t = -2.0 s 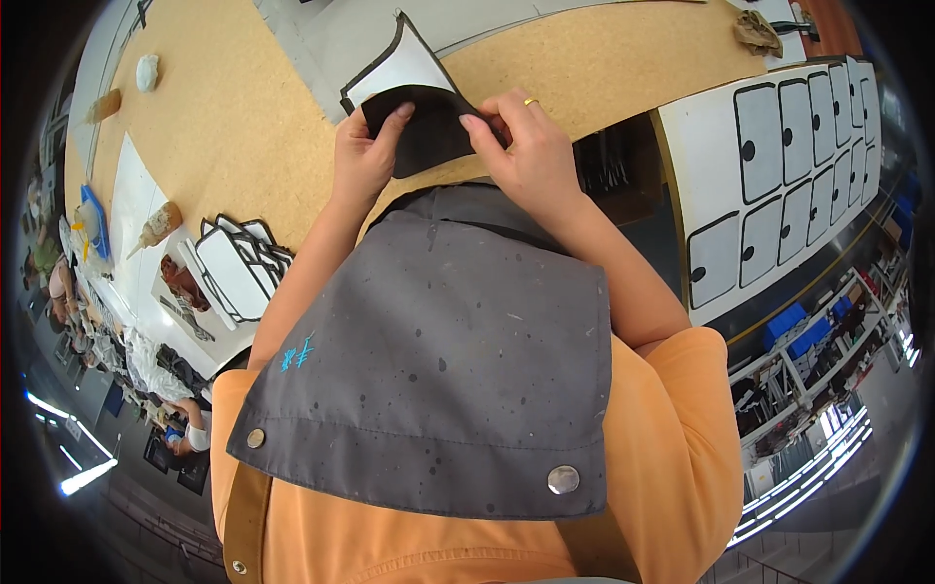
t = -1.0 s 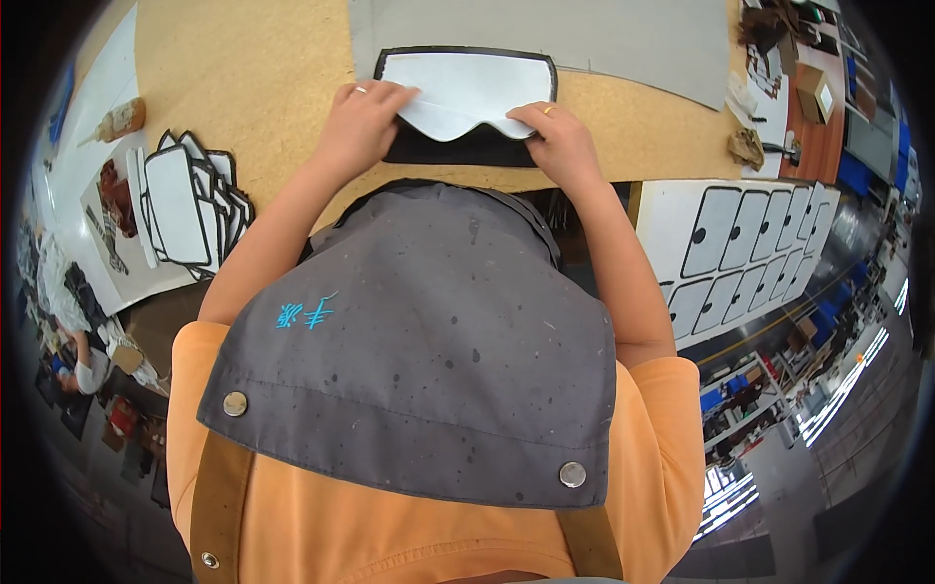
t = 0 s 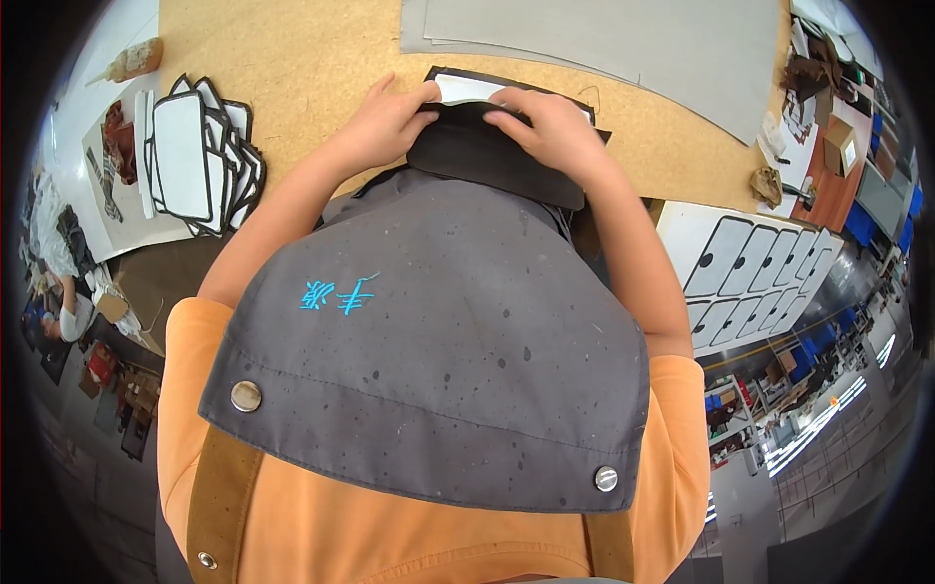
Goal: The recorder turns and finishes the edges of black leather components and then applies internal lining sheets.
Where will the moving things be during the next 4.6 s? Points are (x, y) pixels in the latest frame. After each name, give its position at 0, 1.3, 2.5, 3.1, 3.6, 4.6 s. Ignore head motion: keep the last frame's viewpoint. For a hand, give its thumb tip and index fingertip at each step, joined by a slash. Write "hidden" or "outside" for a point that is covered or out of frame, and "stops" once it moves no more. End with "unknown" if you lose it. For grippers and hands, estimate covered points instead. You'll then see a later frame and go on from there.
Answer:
left hand: (431, 118)/(430, 111) (418, 120)/(425, 99) (439, 131)/(455, 105) (542, 118)/(547, 105) (540, 110)/(528, 104) (544, 107)/(528, 101)
right hand: (497, 120)/(507, 101) (479, 103)/(489, 101) (558, 119)/(580, 127) (566, 137)/(563, 139) (571, 126)/(569, 135) (572, 126)/(580, 134)

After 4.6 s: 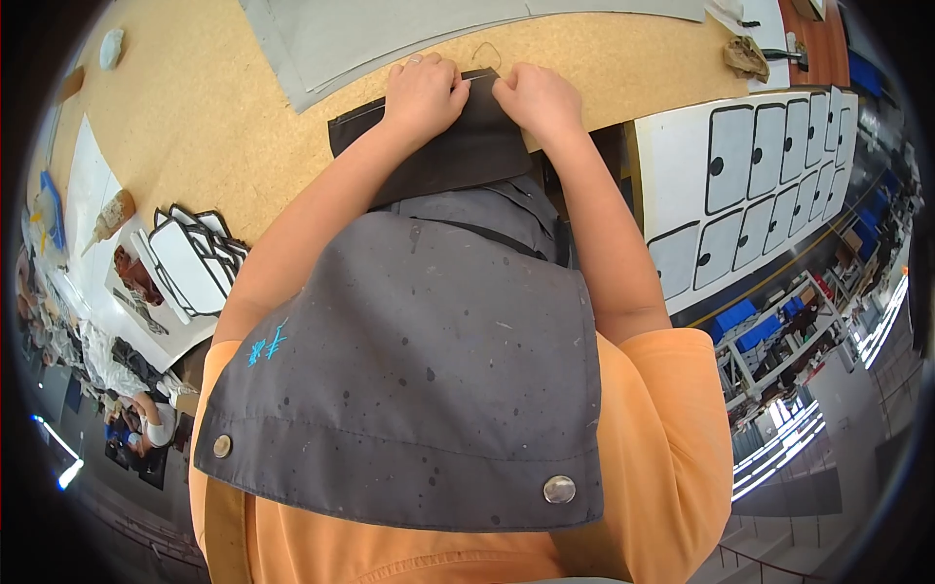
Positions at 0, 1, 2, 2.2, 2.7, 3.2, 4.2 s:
black leather panel with white lining: (446, 146) (442, 147) (440, 142) (435, 138) (438, 134) (439, 128) (419, 132)
left hand: (464, 83)/(446, 86) (451, 87)/(437, 88) (448, 85)/(437, 84) (404, 108)/(405, 92) (418, 147)/(422, 107) (418, 132)/(422, 99) (355, 156)/(347, 133)
right hand: (501, 87)/(516, 91) (512, 113)/(488, 86) (492, 121)/(467, 87) (495, 117)/(460, 83) (487, 109)/(454, 77) (480, 104)/(448, 75) (442, 123)/(402, 109)

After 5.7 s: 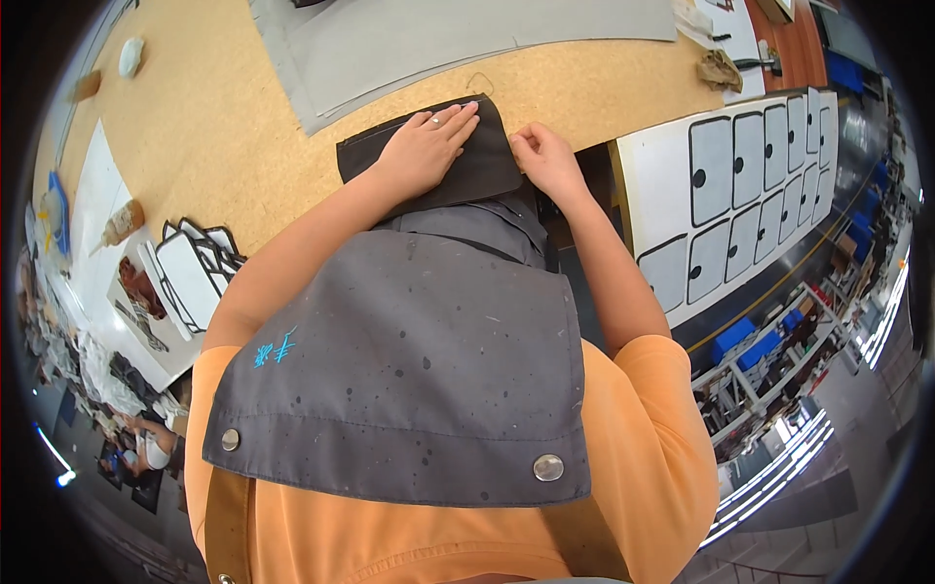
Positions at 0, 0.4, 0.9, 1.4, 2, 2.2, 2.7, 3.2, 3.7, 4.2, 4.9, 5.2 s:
black leather panel with white lining: (435, 158) (433, 160) (432, 152) (418, 40) (352, 43) (334, 37) (336, 62) (334, 54) (328, 59) (343, 60) outside outside
left hand: (457, 150)/(473, 119) (460, 147)/(470, 117) (466, 76)/(462, 64) outside outside outside outside outside outside outside unknown
right hand: (515, 137)/(519, 140) (497, 141)/(507, 149) (489, 109)/(500, 112) (465, 8)/(479, 4) outside outside outside outside outside outside unknown

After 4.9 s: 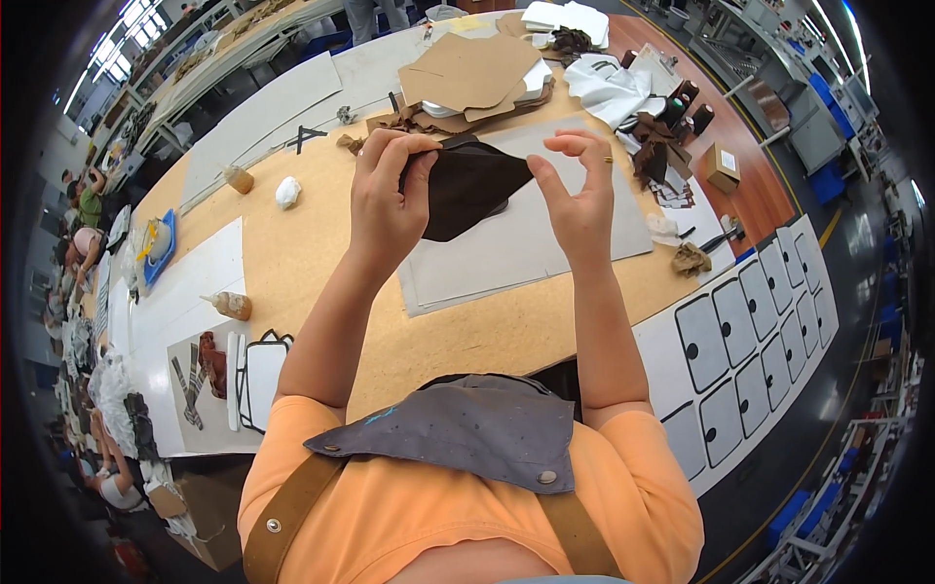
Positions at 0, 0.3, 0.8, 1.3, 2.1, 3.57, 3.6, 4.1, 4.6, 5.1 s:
black leather panel with white lining: (465, 187) (476, 204) (477, 219) (481, 205) (478, 221) (461, 295) (461, 299) (454, 301) (458, 303) (465, 307)
left hand: (428, 155)/(431, 146) (442, 159)/(446, 150) (462, 175)/(463, 163) (466, 157)/(459, 137) (476, 152)/(480, 138) (408, 267)/(408, 252) (408, 270)/(408, 256) (417, 290)/(416, 276) (422, 291)/(422, 278) (439, 293)/(444, 284)
right hand: (527, 160)/(546, 144) (503, 168)/(515, 155) (491, 174)/(500, 173) (503, 162)/(512, 163) (510, 156)/(516, 159) (528, 244)/(511, 244) (524, 252)/(507, 252) (499, 280)/(497, 278) (496, 285)/(496, 278) (504, 291)/(502, 286)

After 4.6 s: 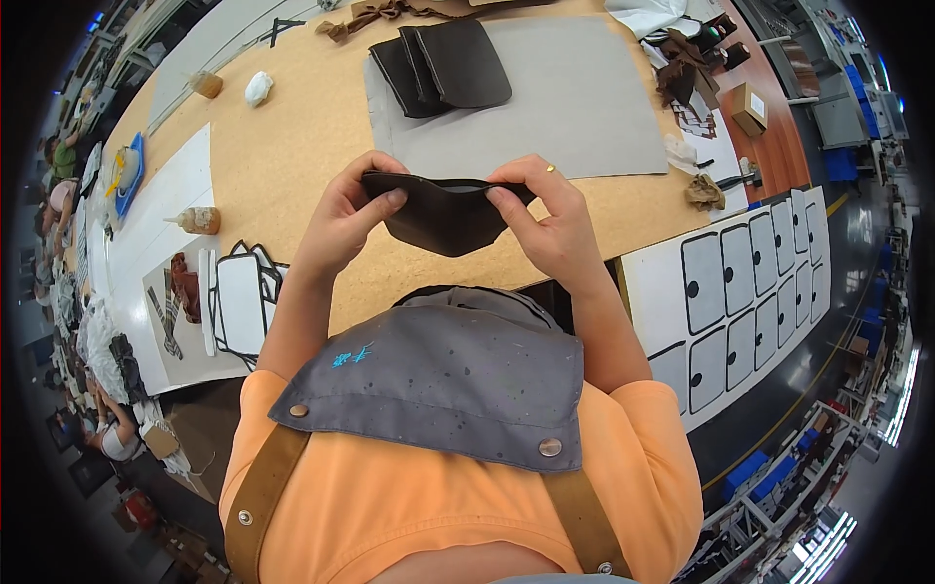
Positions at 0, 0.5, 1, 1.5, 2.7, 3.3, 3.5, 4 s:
black leather panel with white lining: (447, 212) (456, 218) (469, 200) (473, 241) (473, 238) (441, 215) (449, 186) (462, 168)
left hand: (403, 196)/(403, 180) (424, 199)/(431, 188) (418, 187)/(436, 174) (449, 183)/(466, 190) (480, 184)/(469, 180) (471, 150)/(469, 148) (476, 153)/(473, 150) (456, 137)/(449, 97)
right hand: (496, 194)/(496, 185) (505, 202)/(503, 195) (514, 199)/(505, 190) (501, 215)/(499, 194) (509, 185)/(519, 177) (510, 179)/(515, 178) (510, 174)/(515, 173) (539, 151)/(533, 158)

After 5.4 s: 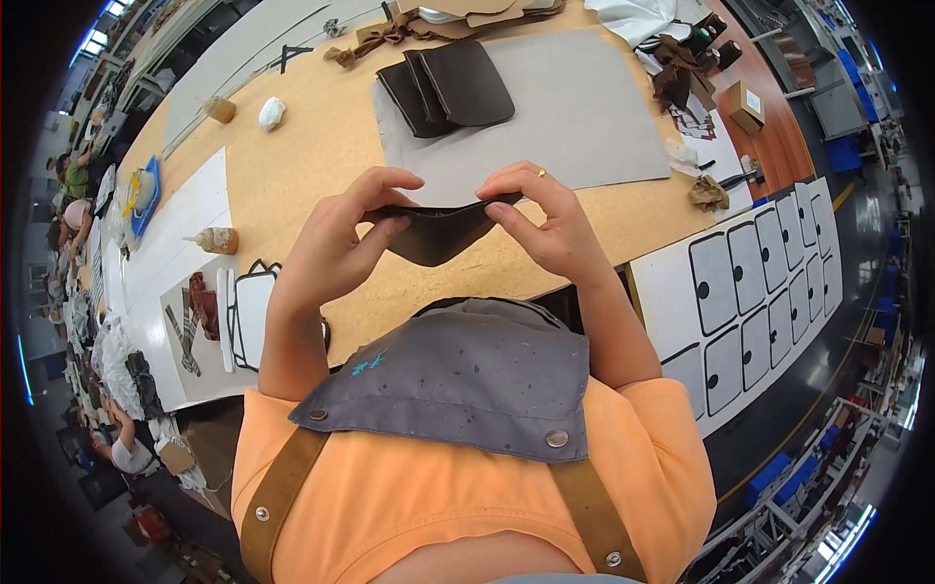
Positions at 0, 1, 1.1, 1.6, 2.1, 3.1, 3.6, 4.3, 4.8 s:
black leather panel with white lining: (435, 231) (449, 235) (449, 234) (454, 228) (457, 240) (469, 239) (463, 242) (446, 267) (447, 258)
left hand: (395, 222)/(412, 184) (420, 215)/(427, 202) (422, 213)/(429, 203) (419, 212)/(424, 200) (438, 235)/(446, 225) (435, 230)/(444, 225) (432, 229)/(441, 226) (453, 246)/(458, 237) (463, 245)/(459, 232)
right hand: (489, 214)/(486, 195) (507, 210)/(510, 208) (507, 209)/(508, 207) (516, 205)/(515, 199) (487, 224)/(490, 225) (516, 204)/(511, 198) (501, 225)/(500, 218) (483, 250)/(484, 239) (475, 245)/(484, 232)

